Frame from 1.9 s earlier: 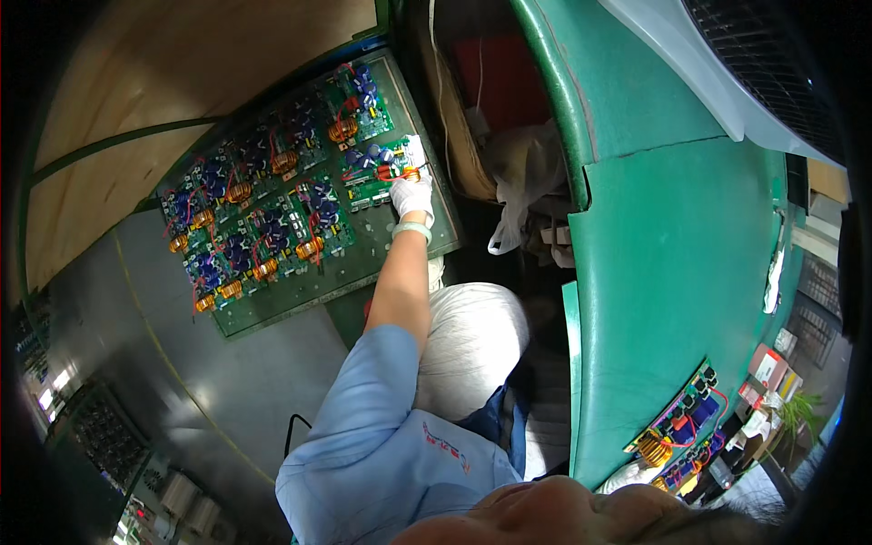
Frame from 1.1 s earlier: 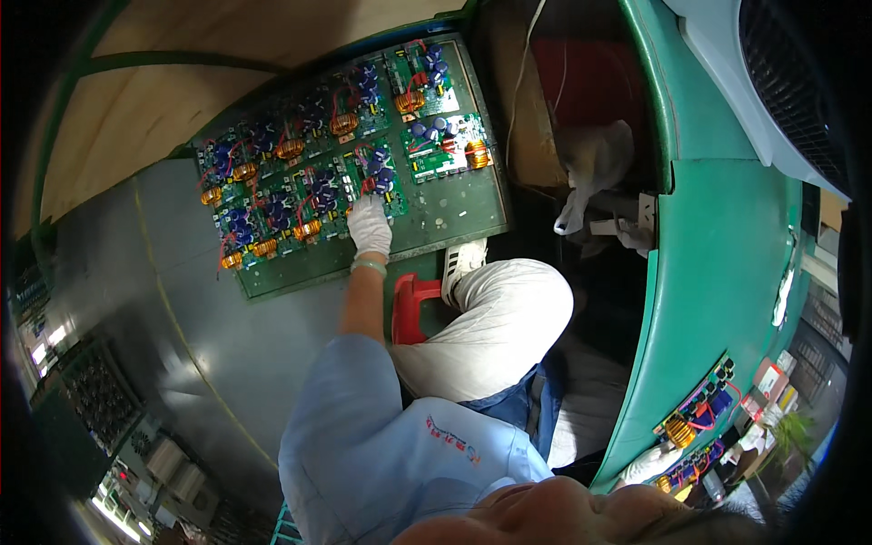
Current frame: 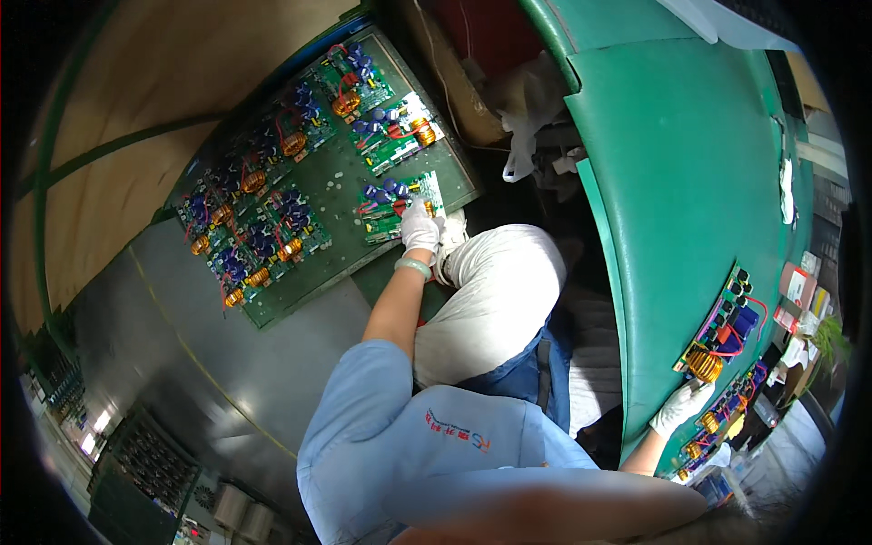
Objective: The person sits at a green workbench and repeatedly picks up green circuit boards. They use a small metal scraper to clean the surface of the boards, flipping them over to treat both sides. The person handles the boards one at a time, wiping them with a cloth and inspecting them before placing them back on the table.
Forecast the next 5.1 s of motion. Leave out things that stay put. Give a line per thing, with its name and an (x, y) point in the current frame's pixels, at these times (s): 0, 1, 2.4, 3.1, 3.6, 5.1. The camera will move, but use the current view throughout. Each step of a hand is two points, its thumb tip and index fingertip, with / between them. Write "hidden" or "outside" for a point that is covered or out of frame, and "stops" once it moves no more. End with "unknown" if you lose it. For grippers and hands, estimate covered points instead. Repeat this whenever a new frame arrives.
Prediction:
green circuit board with copper coil: (401, 207) (421, 183) stops
green circuit board with copper coil: (297, 225) (297, 225) (326, 185) (326, 177) stops
green circuit board with copper coil: (266, 249) (266, 249) (266, 249) (266, 249) (269, 249) (356, 239)
left hand: (439, 217)/(426, 203) (440, 210)/(437, 193) (374, 174)/(351, 190) (358, 186)/(355, 189) (273, 280)/(268, 274) (400, 239)/(386, 229)
right hand: (700, 380)/(706, 371) (703, 385)/(711, 374) (722, 371)/(726, 363) (715, 370)/(722, 366) (718, 367)/(730, 365) (713, 369)/(719, 363)

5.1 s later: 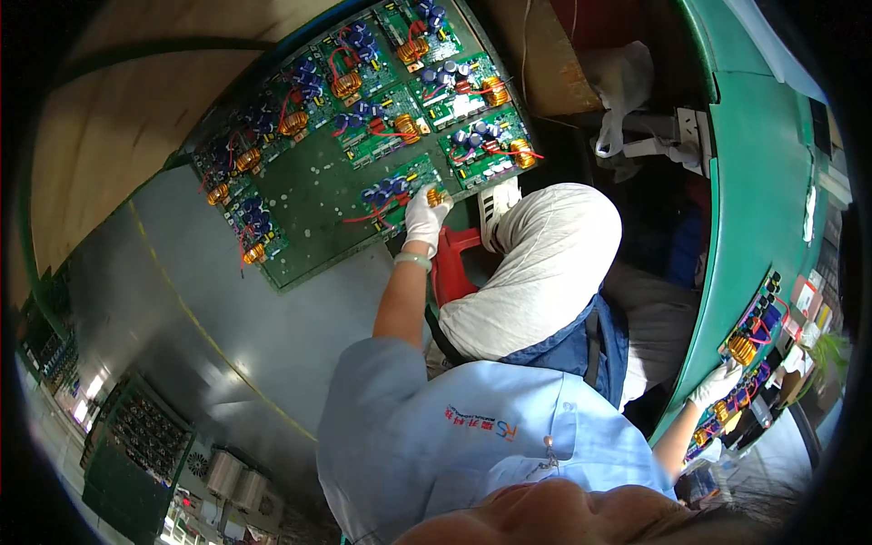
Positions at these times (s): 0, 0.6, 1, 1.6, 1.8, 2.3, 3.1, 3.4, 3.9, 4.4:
green circuit board with copper coil: (255, 228) (255, 228) (255, 228) (255, 228) (255, 228) (268, 224) (311, 172) (309, 169) (309, 168) (306, 174)
left hand: (449, 200)/(433, 187) (452, 186)/(433, 173) (460, 189)/(444, 171) (323, 247)/(316, 243) (268, 258)/(260, 254) (296, 243)/(288, 244) (348, 164)/(334, 174) (346, 161)/(333, 172) (349, 159)/(334, 168) (395, 203)/(365, 196)

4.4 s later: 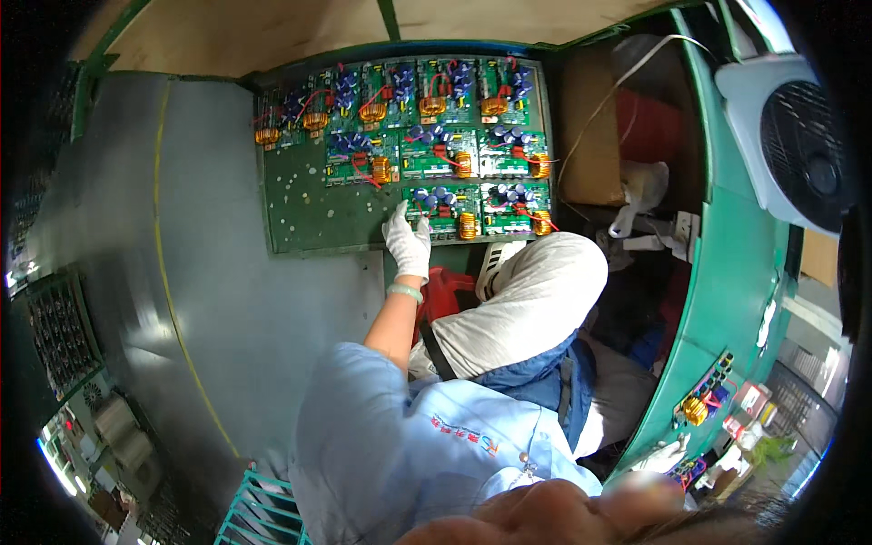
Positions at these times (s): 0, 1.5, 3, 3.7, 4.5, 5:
green circuit board with copper coil: (440, 211) (700, 368) (682, 411) (672, 397) (667, 396) (659, 408)
small metal scraper: hidden (650, 445) (683, 449) (676, 444) (680, 460) (696, 430)
left hand: (424, 220)/(403, 202) (691, 389)/(697, 388) (682, 434)/(682, 440) (690, 397)/(689, 398) (718, 335)/(730, 322) (677, 407)/(704, 384)
right hand: (680, 444)/(685, 434) (655, 442)/(666, 436) (679, 451)/(671, 444) (674, 443)/(666, 435) (679, 455)/(680, 439) (695, 429)/(695, 422)

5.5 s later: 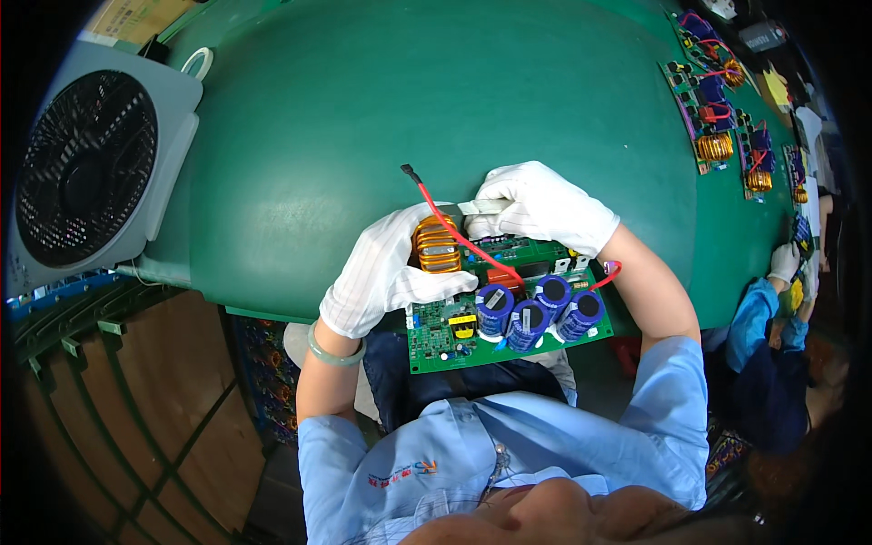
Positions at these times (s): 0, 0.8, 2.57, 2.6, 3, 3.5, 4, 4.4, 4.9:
green circuit board with copper coil: (504, 293) (495, 292) (479, 291) (481, 287) (466, 272) (462, 263) (468, 256) (464, 270) (489, 254)
small metal scraper: (470, 208) (507, 197) (539, 217) (547, 215) (553, 192) (609, 174) (590, 159) (558, 191) (630, 157)
left hand: (474, 281)/(444, 215) (462, 281)/(441, 213) (455, 285)/(426, 213) (456, 283)/(426, 212) (441, 257)/(425, 205) (444, 250)/(435, 202) (440, 239)/(437, 199) (437, 244)/(432, 200) (455, 261)/(421, 201)
right hand: (477, 231)/(485, 218) (516, 213)/(543, 211) (547, 265)/(567, 240) (556, 262)/(576, 239) (559, 240)/(556, 223) (594, 230)/(572, 196) (580, 190)/(566, 152) (547, 227)/(543, 195) (606, 189)/(590, 160)

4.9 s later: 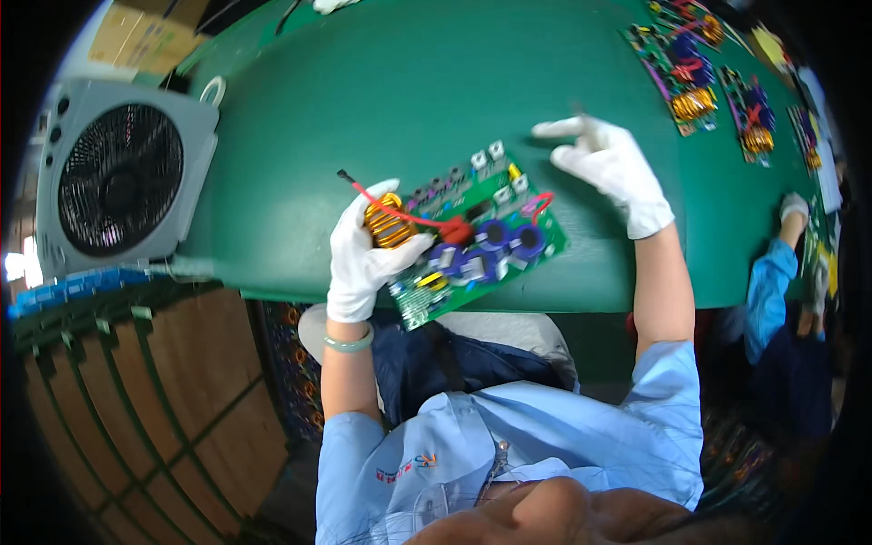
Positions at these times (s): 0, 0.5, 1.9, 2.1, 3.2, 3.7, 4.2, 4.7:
green circuit board with copper coil: (466, 237) (485, 225) (486, 226) (490, 224) (442, 184) (432, 188) stops
small metal scraper: (583, 123) (602, 125) (573, 115) (572, 114) (571, 142) (564, 147) (566, 148) (555, 145)
left hand: (424, 240)/(391, 189) (316, 210)/(335, 192) (390, 238)/(401, 214) (424, 248)/(439, 213) (366, 214)/(399, 201) (382, 234)/(393, 211) (374, 232)/(387, 212) (397, 234)/(404, 240)
right hand: (561, 157)/(545, 133) (561, 124)/(545, 114) (546, 122)/(530, 122) (547, 119)/(531, 122) (536, 150)/(517, 154) (529, 156)/(511, 157) (529, 158)/(512, 159) (521, 154)/(509, 163)

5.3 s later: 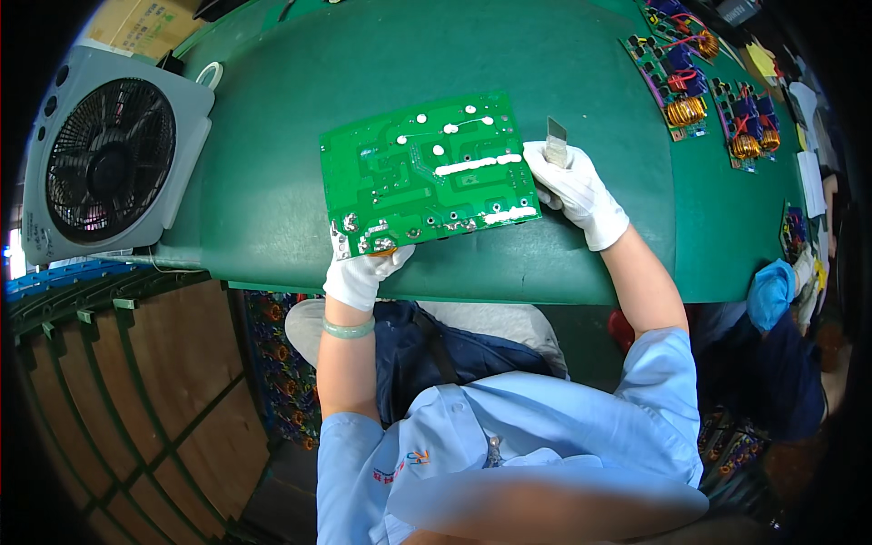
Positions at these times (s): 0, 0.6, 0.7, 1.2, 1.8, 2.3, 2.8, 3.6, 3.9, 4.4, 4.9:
green circuit board with copper coil: (429, 173) (422, 187) (423, 189) (423, 195) (433, 196) (438, 193) (439, 197) (429, 207) (425, 208) (412, 208) (414, 213)
small metal scraper: (556, 143) (561, 160) (563, 164) (568, 174) (578, 166) (578, 163) (577, 164) (573, 174) (572, 176) (562, 180) (560, 185)
left hand: (350, 197)/(384, 206) (405, 240)/(404, 208) unknown
right hand: (522, 152)/(513, 166) (523, 166)/(511, 175) (524, 169)/(513, 178) (531, 184)/(516, 179) (538, 177)/(529, 166) (544, 169)/(529, 163) (542, 172)/(525, 161) (537, 181)/(525, 181) (539, 191)/(525, 186) (525, 190)/(508, 185) (525, 200)/(506, 196)

